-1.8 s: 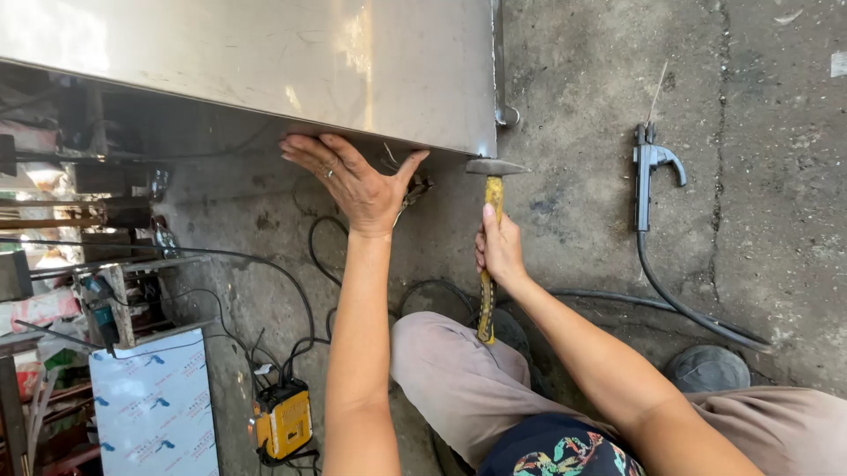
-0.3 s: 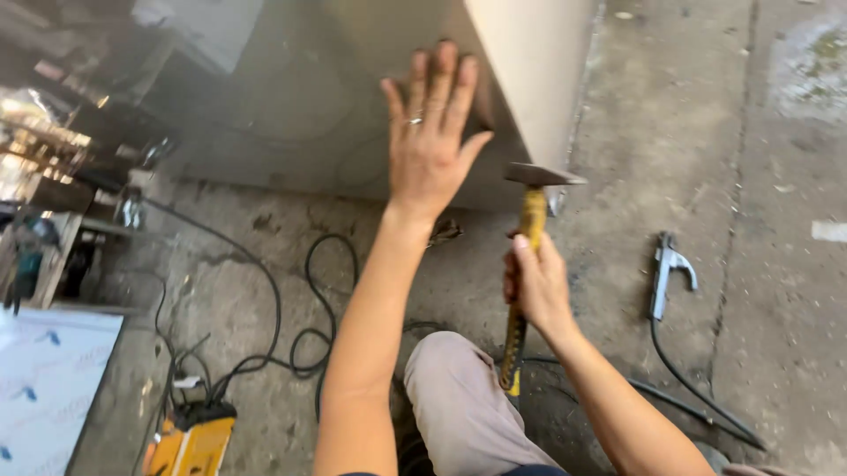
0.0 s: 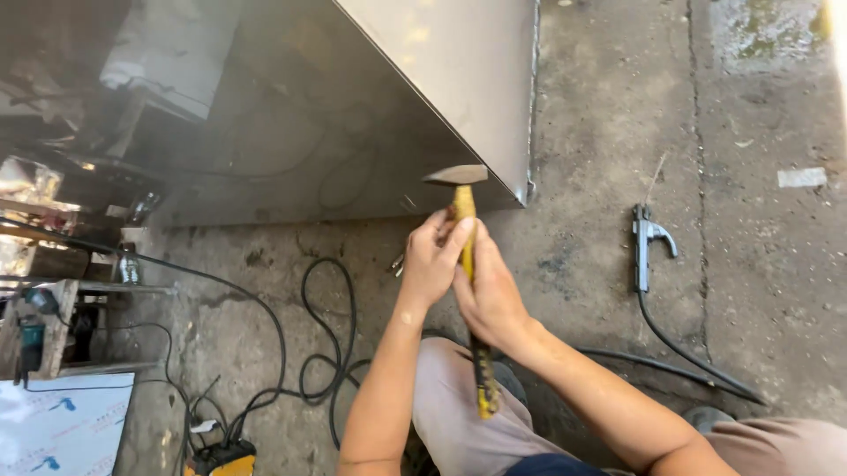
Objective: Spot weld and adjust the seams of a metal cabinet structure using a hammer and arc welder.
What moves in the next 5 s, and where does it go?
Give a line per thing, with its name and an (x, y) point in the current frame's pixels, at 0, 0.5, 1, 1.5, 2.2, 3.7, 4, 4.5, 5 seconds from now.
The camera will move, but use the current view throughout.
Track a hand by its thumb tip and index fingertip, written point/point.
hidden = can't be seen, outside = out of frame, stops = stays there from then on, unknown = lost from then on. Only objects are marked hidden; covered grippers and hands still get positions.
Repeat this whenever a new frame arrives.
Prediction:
yellow-handled hammer: (471, 275) (423, 259) (447, 272) (439, 265) (460, 250) (478, 258) stops
black welding electrode holder with rod and cable: (642, 246) (637, 255) (653, 244) (655, 87) (589, 294) (554, 292) (556, 292) (559, 294) (564, 290)
left hand: (466, 224)/(461, 208) (441, 190)/(438, 206) (466, 216)/(470, 207) (447, 202)/(454, 183) (465, 181)/(468, 166) (484, 183)/(484, 172) stops
right hand: (458, 253)/(477, 222) (619, 275)/(658, 273) (635, 255)/(660, 260) (653, 135)/(663, 126) (555, 311)/(558, 314) (530, 295)/(536, 306) (531, 293)/(539, 305) (533, 306)/(535, 306) (535, 296)/(542, 303)

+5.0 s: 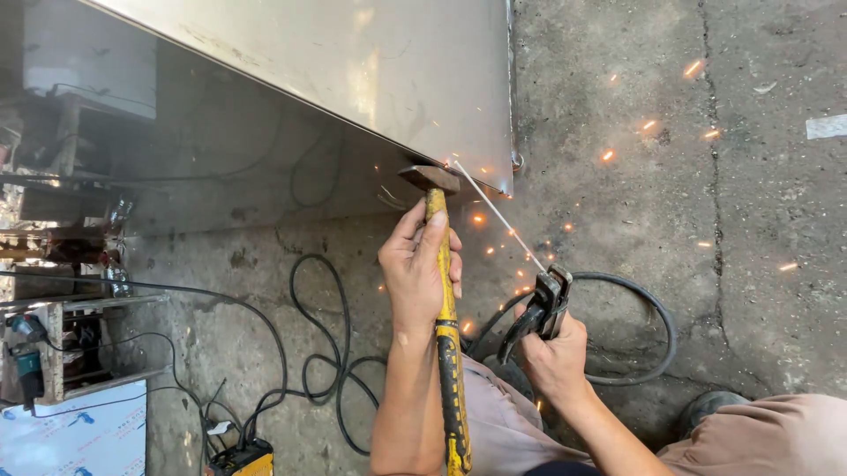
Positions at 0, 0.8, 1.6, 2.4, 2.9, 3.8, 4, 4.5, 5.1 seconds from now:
yellow-handled hammer: (445, 299) (461, 304) (363, 248) (325, 254) (321, 250) (318, 257) (320, 254) (323, 254) (327, 250)
black welding electrode holder with rod and cable: (549, 304) (597, 299) (645, 274) (571, 262) (547, 278) (533, 273) (536, 270) stops
left hand: (439, 216)/(441, 194) (438, 226)/(449, 208) (415, 230)/(431, 204) (374, 221)/(331, 199) (364, 222)/(328, 200) (362, 225)/(327, 202) (362, 225)/(332, 202) stops
right hand: (519, 312)/(527, 320) (554, 306)/(555, 321) (593, 269)/(590, 284) (530, 277)/(541, 295) (515, 283)/(537, 300) (501, 280)/(520, 302) (502, 280)/(523, 301) (500, 280)/(520, 302) (503, 282)/(516, 298)

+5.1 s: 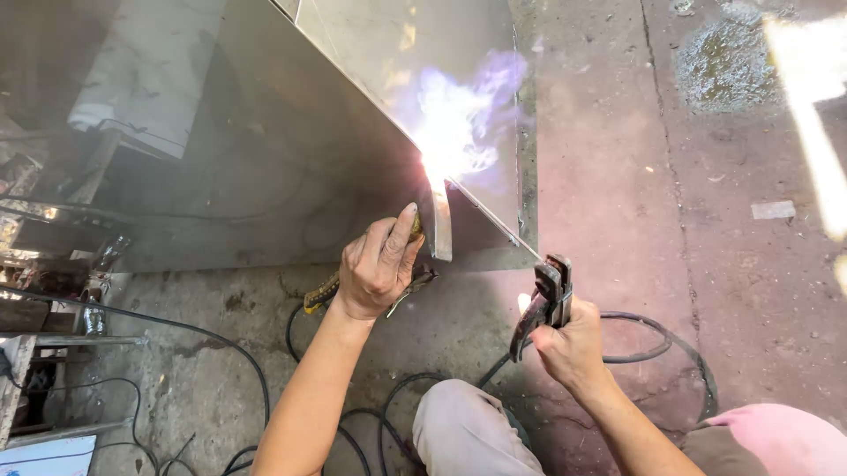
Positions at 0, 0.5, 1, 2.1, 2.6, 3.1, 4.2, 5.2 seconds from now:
yellow-handled hammer: (386, 251) (385, 256) (382, 263) (344, 239) (348, 224) (366, 214) (318, 248) (340, 220)
black welding electrode holder with rod and cable: (552, 294) (562, 291) (583, 290) (545, 255) (522, 235) (520, 224) (560, 229) (543, 217)
left hand: (418, 235)/(410, 205) (418, 237)/(407, 208) (419, 240)/(403, 215) (368, 208)/(337, 176) (368, 196)/(345, 161) (380, 188)/(359, 151) (363, 205)/(331, 197) (368, 183)/(339, 180)
right hand: (523, 307)/(534, 323) (534, 300)/(548, 320) (547, 298)/(560, 323) (512, 267)/(525, 291) (499, 250)/(511, 265) (500, 241)/(516, 256) (538, 257)/(539, 243) (513, 232)/(531, 234)

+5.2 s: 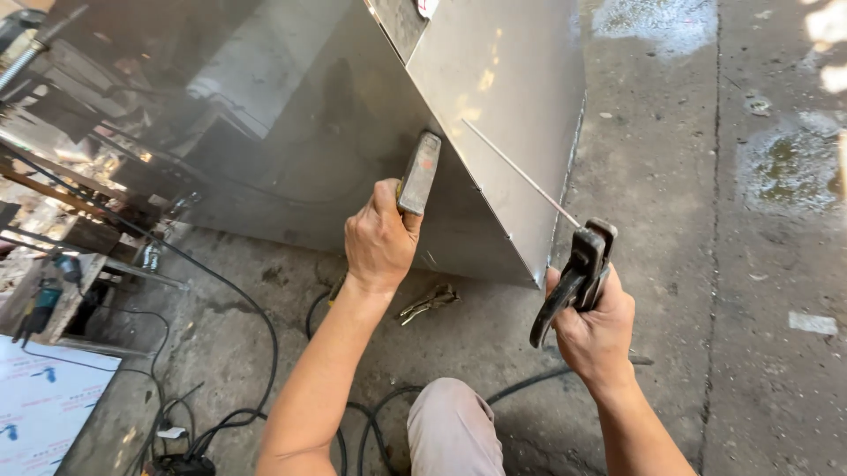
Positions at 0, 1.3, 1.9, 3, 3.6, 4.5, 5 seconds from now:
yellow-handled hammer: (388, 222) (396, 213) (398, 212) stops
black welding electrode holder with rod and cable: (585, 268) (577, 265) (568, 258) (569, 257) (571, 258) (574, 258) (579, 262)
left hand: (422, 195)/(397, 186) (424, 182)/(398, 186) (425, 180)/(402, 184) stops

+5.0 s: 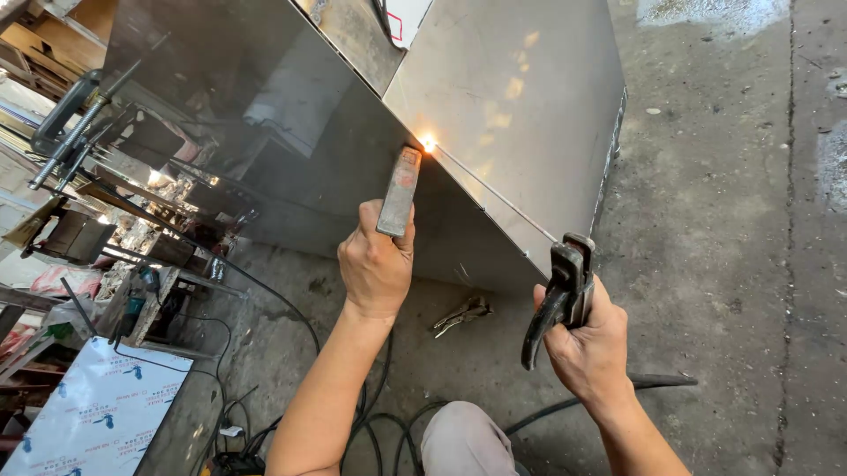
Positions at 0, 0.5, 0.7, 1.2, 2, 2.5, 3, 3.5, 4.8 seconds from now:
yellow-handled hammer: (384, 241) (384, 237) (384, 233) (389, 230) (387, 230) (402, 239) (417, 246) (442, 268) (450, 295)
black welding electrode holder with rod and cable: (569, 283) (571, 279) (579, 280) (601, 303) (619, 314) (638, 306) (639, 311) (668, 337) (638, 367)
left hand: (409, 204)/(386, 209) (408, 201)/(384, 207) (405, 200)/(383, 205) (409, 204)/(387, 198) (417, 213)/(393, 191) (432, 226)/(411, 206) (442, 227)/(424, 215) (475, 256)/(462, 247) (497, 296)/(481, 279)
right hand: (538, 291)/(556, 298) (539, 291)/(558, 299) (542, 292)/(563, 300) (553, 306)/(574, 322) (568, 309)/(582, 326) (579, 304)/(594, 323) (582, 304)/(596, 328) (603, 310)/(617, 337) (606, 345)/(611, 366)

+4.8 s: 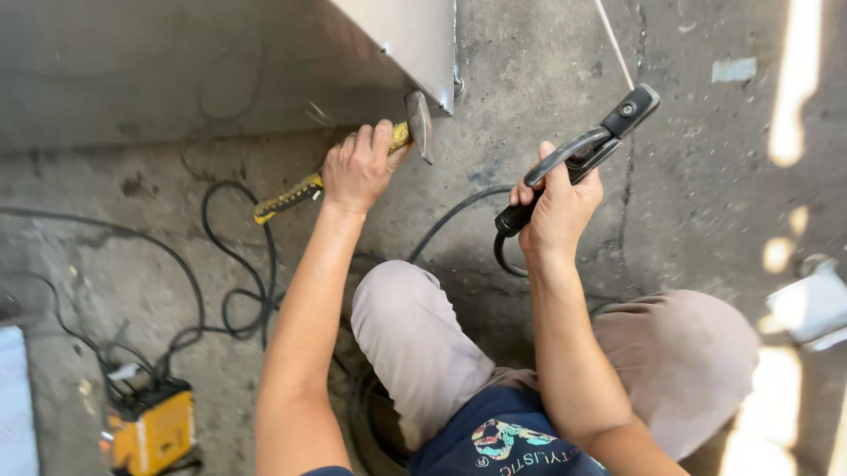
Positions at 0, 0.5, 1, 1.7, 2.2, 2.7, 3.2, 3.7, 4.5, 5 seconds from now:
yellow-handled hammer: (355, 161) (382, 173) (397, 178) (398, 174) (404, 177) (406, 179) stops
black welding electrode holder with rod and cable: (580, 159) (550, 178) (534, 218) (508, 237) (502, 242) stops
left hand: (408, 143)/(384, 129) (429, 163)/(402, 150) (450, 179)/(422, 162) (444, 162)/(417, 156) (448, 167)/(423, 160) (447, 166)/(424, 163) stops
right hand: (545, 149)/(553, 168) (521, 166)/(522, 182) (498, 214)/(507, 223) (479, 242)/(488, 252) (476, 244)/(484, 256) stops

